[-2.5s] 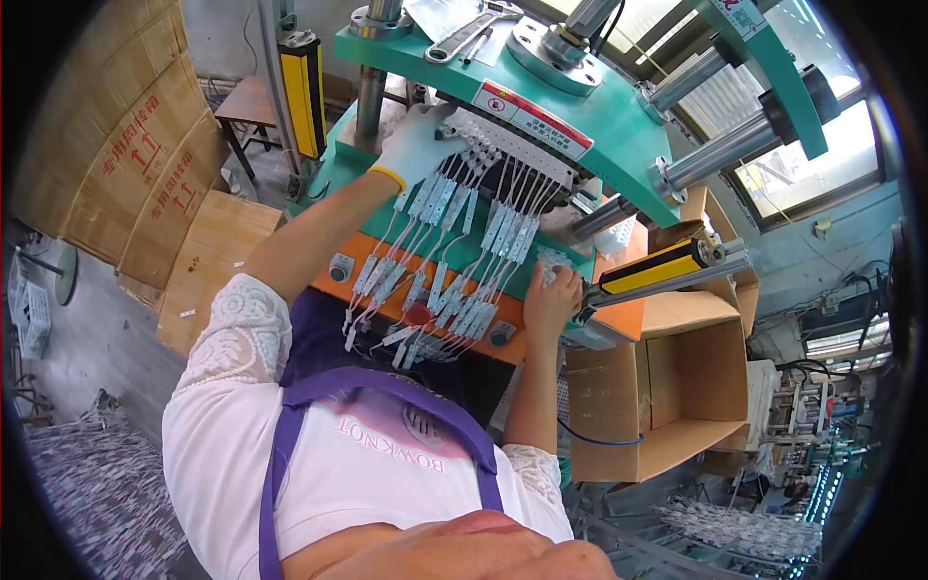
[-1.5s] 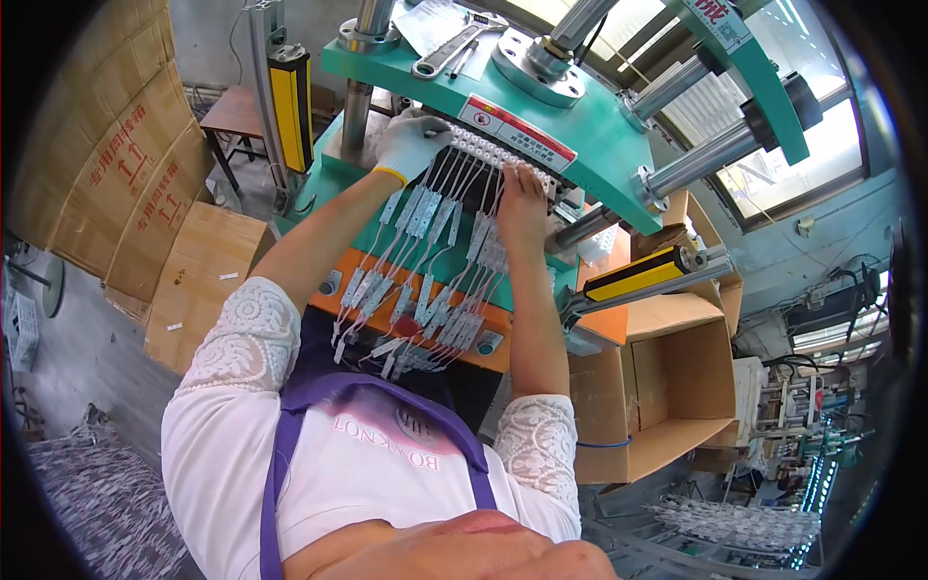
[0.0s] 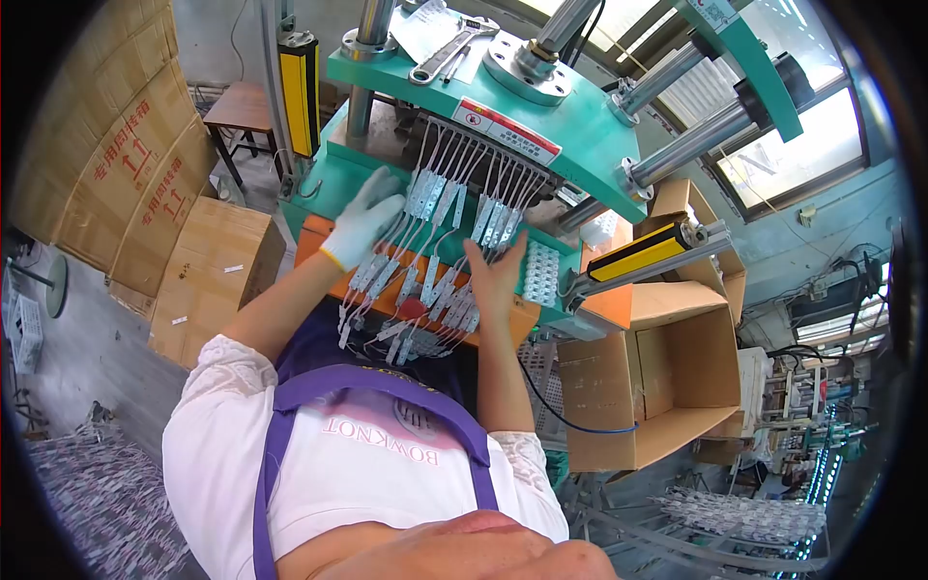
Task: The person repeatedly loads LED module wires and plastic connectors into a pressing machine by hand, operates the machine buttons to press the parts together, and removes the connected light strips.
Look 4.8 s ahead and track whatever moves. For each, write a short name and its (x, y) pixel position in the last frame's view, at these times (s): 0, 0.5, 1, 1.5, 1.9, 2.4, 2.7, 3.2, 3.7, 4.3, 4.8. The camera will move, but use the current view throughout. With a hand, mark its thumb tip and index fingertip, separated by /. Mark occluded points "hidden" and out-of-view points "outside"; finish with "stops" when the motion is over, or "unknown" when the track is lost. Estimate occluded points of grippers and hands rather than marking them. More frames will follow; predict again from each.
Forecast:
clear plastic connector strip: (541, 273) (541, 273) (541, 273) (541, 273) (541, 273) (541, 268) (540, 265) (540, 262) (490, 170) (465, 129) (463, 127)
clear plastic connector strip: hidden hidden hidden hidden hidden hidden hidden hidden (542, 257) (526, 209) (524, 153)
left hand: (397, 203)/(388, 171) (391, 196)/(389, 179) (451, 171)/(474, 173) (439, 175)/(464, 168) (389, 227)/(378, 219) (428, 143)/(435, 127) (467, 153)/(469, 128) (480, 178)/(480, 148) (470, 170)/(471, 151) (445, 119)/(438, 113) (440, 116)/(437, 112)
right hand: (471, 247)/(525, 230) (488, 261)/(490, 248) (504, 209)/(504, 196) (549, 224)/(531, 211) (514, 269)/(515, 266) (518, 190)/(530, 166) (509, 196)/(526, 164) (527, 267)/(547, 254) (517, 247)/(546, 235) (514, 223)/(534, 207) (516, 168)/(510, 151)

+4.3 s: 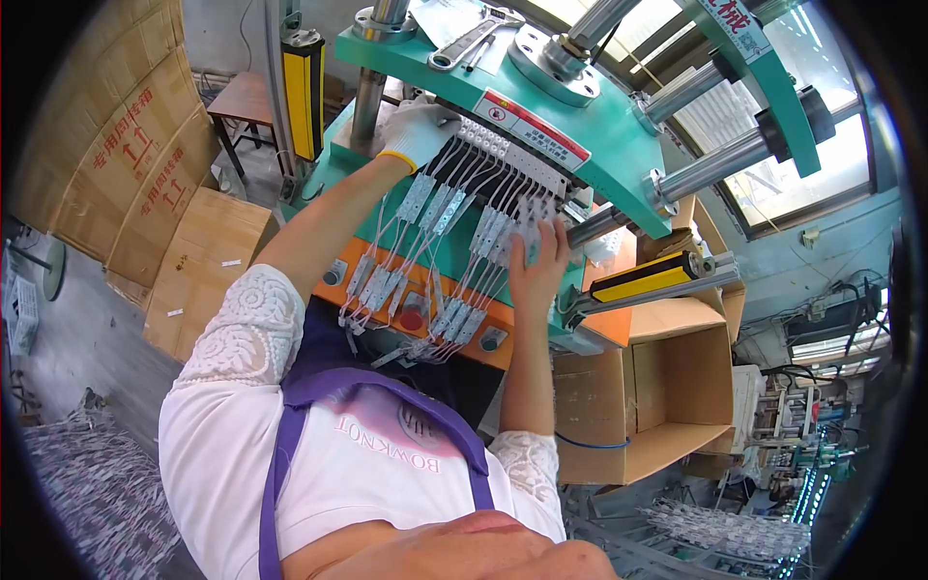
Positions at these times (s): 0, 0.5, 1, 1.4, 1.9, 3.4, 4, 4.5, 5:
clear plastic connector strip: (534, 225) (535, 166) (533, 167) (535, 166) (535, 170) hidden hidden hidden hidden
left hand: (455, 126)/(449, 118) (450, 122)/(447, 118) (466, 151)/(457, 135) (471, 162)/(467, 135) (328, 277)/(357, 237) (447, 175)/(466, 178) (426, 237)/(442, 226) (427, 143)/(454, 130) (436, 128)/(449, 122)
right hand: (520, 238)/(542, 223) (525, 180)/(521, 163) (521, 184)/(525, 159) (522, 187)/(524, 159) (494, 348)/(506, 308) (525, 209)/(517, 208) (526, 256)/(515, 250) (526, 212)/(522, 210) (515, 213)/(512, 209)

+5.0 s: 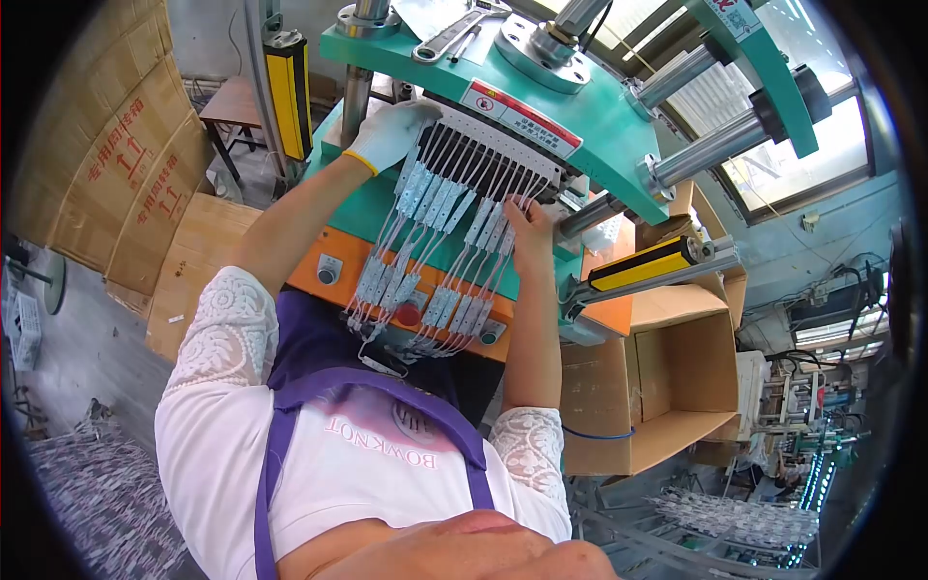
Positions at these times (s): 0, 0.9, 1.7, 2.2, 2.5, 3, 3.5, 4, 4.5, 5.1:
clear plastic connector strip: hidden (536, 257) (467, 130) (467, 128) (467, 129) (457, 124) stops
clear plastic connector strip: hidden hidden (539, 234) (527, 157) stops
stack of clear plastic connector strips: hidden hidden hidden hidden hidden (603, 236) (603, 236) (603, 236) (605, 238) (625, 270)
left hand: (425, 121)/(439, 116) (494, 203)/(495, 175) (445, 119)/(439, 113) (445, 120)/(440, 114) (455, 149)/(458, 128) (324, 273)/(346, 236) (367, 203)/(360, 168) (404, 234)/(412, 227) (360, 220)/(346, 196) (494, 310)/(514, 278)
right hand: (509, 203)/(507, 200) (516, 269)/(548, 258) (524, 251)/(545, 241) (519, 169)/(512, 153) (515, 176)/(510, 152) (492, 343)/(502, 301) (618, 304)/(625, 295) (593, 244)/(615, 235) (611, 238)/(626, 230) (623, 257)/(619, 250)

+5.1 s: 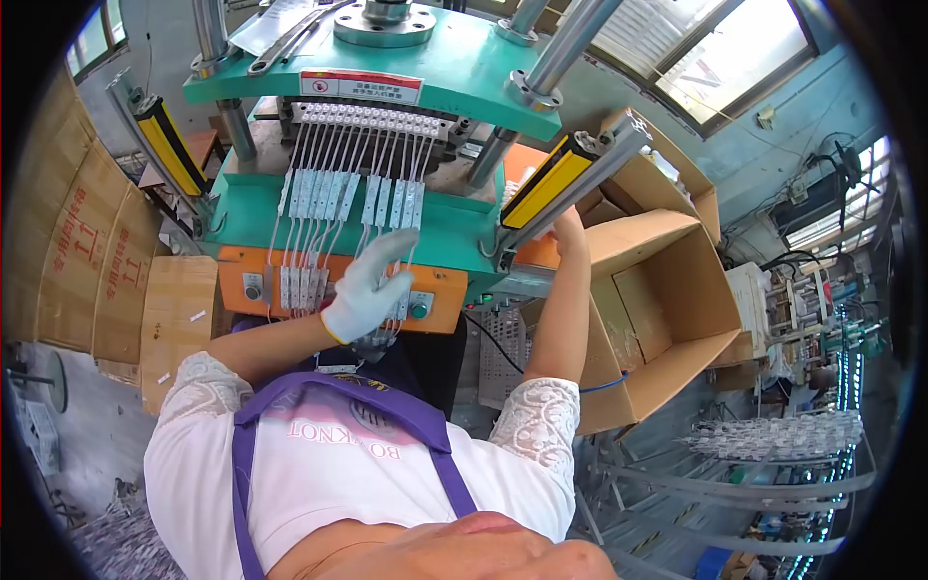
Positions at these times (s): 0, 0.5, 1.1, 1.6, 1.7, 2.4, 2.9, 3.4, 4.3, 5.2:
stack of clear plastic connector strips: (550, 202) (578, 227) (488, 292) (433, 248) (427, 246) (428, 258) (441, 259) (428, 247) (389, 228) (389, 228)
clear plastic connector strip: hidden (502, 199) (502, 199) (502, 199) (502, 199) (502, 199) (502, 199) (505, 201) (545, 244) hidden
left hand: (397, 277)/(406, 238) (436, 278)/(444, 250) (477, 311)/(478, 258) (445, 281)/(421, 231) (445, 286)/(420, 225) (437, 275)/(445, 230) (459, 254)/(449, 239) (448, 238)/(412, 237) (414, 256)/(424, 252) (325, 160)/(342, 160)
right hand: (550, 191)/(549, 187) (597, 232)/(584, 214) (487, 318)/(512, 281) (462, 283)/(492, 255) (488, 265)/(492, 255) (510, 277)/(503, 281) (500, 426)/(501, 426) (523, 211)/(531, 212) (537, 250)/(562, 237) (391, 158)/(391, 169)

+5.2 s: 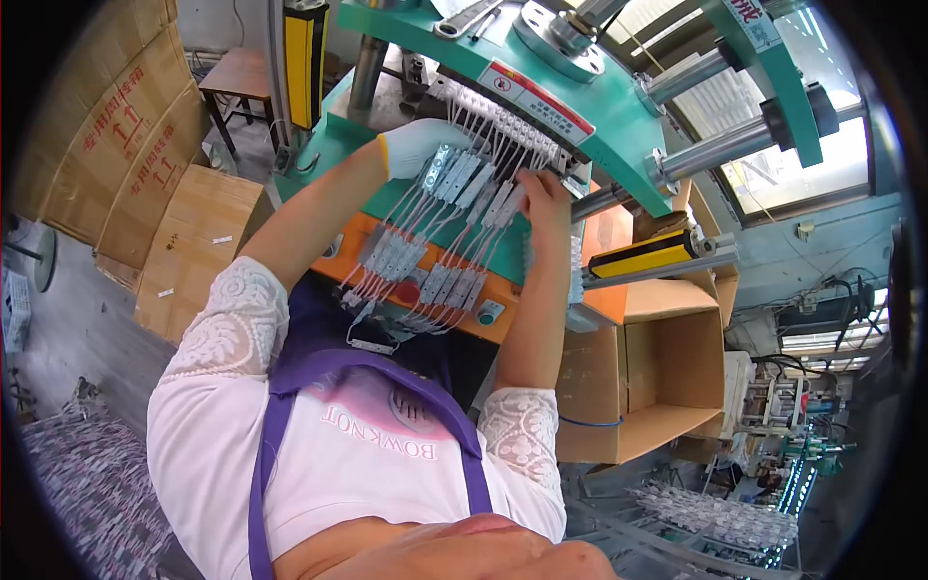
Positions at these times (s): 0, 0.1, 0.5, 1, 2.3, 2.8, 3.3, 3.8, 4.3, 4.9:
clear plastic connector strip: hidden hidden hidden hidden (557, 240) (463, 121) (477, 108) (475, 106) (475, 103) hidden
clear plastic connector strip: hidden hidden hidden hidden hidden (549, 245) (520, 157) (533, 139) (539, 144) hidden
left hand: (459, 147)/(473, 153) (437, 180)/(454, 179) (457, 161)/(474, 164) (400, 143)/(411, 114) (485, 164)/(488, 135) (465, 128)/(451, 81) (458, 97)/(450, 92) (458, 117)/(457, 96) (344, 230)/(364, 187) (335, 238)/(362, 194)
right hand: (526, 174)/(520, 182) (535, 193)/(526, 207) (564, 197)/(560, 197) (533, 212)/(545, 204) (546, 238)/(567, 216) (549, 242)/(560, 231) (505, 170)/(517, 153) (516, 150)/(516, 134) (495, 304)/(506, 267) (481, 300)/(489, 274)

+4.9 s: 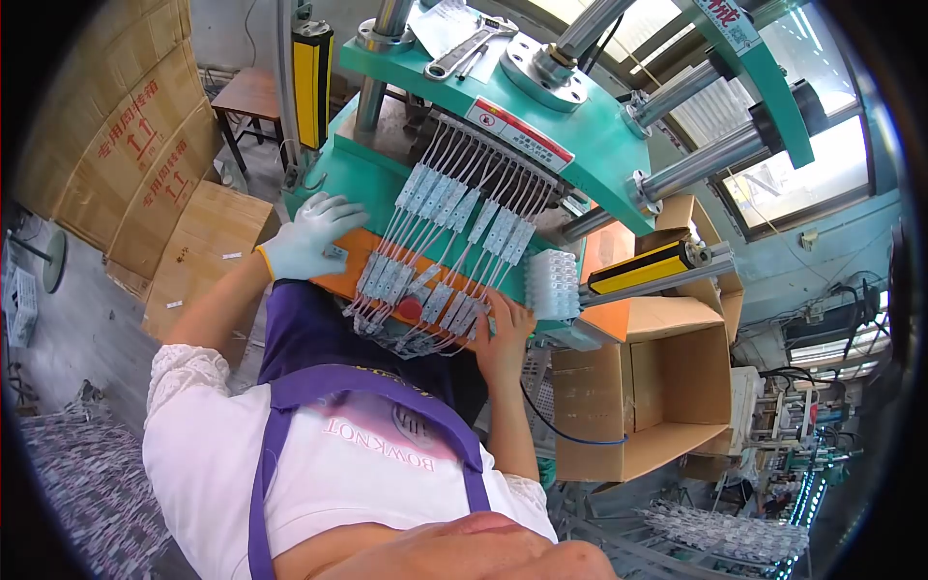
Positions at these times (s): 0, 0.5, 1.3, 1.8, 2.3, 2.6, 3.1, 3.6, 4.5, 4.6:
bunch of white wired LED module strings: (461, 220) (461, 221) (466, 227) (465, 224) (465, 220) (466, 223) (485, 232) (480, 250) (460, 242) (462, 241)
left hand: (339, 255)/(364, 213) (383, 197)/(385, 169) (464, 160)/(473, 164) (451, 149)/(464, 148) (406, 209)/(413, 197) (427, 167)/(434, 167) (532, 192)/(543, 171) (494, 146)/(509, 158) (434, 163)/(432, 158) (448, 154)/(452, 159)
right hand: (479, 317)/(487, 291) (398, 301)/(403, 319) (545, 204)/(536, 211) (547, 216)/(542, 218) (514, 273)/(517, 263) (528, 196)/(533, 213) (586, 197)/(574, 193) (586, 209)/(574, 210) (526, 211)/(535, 205) (527, 210)/(534, 204)

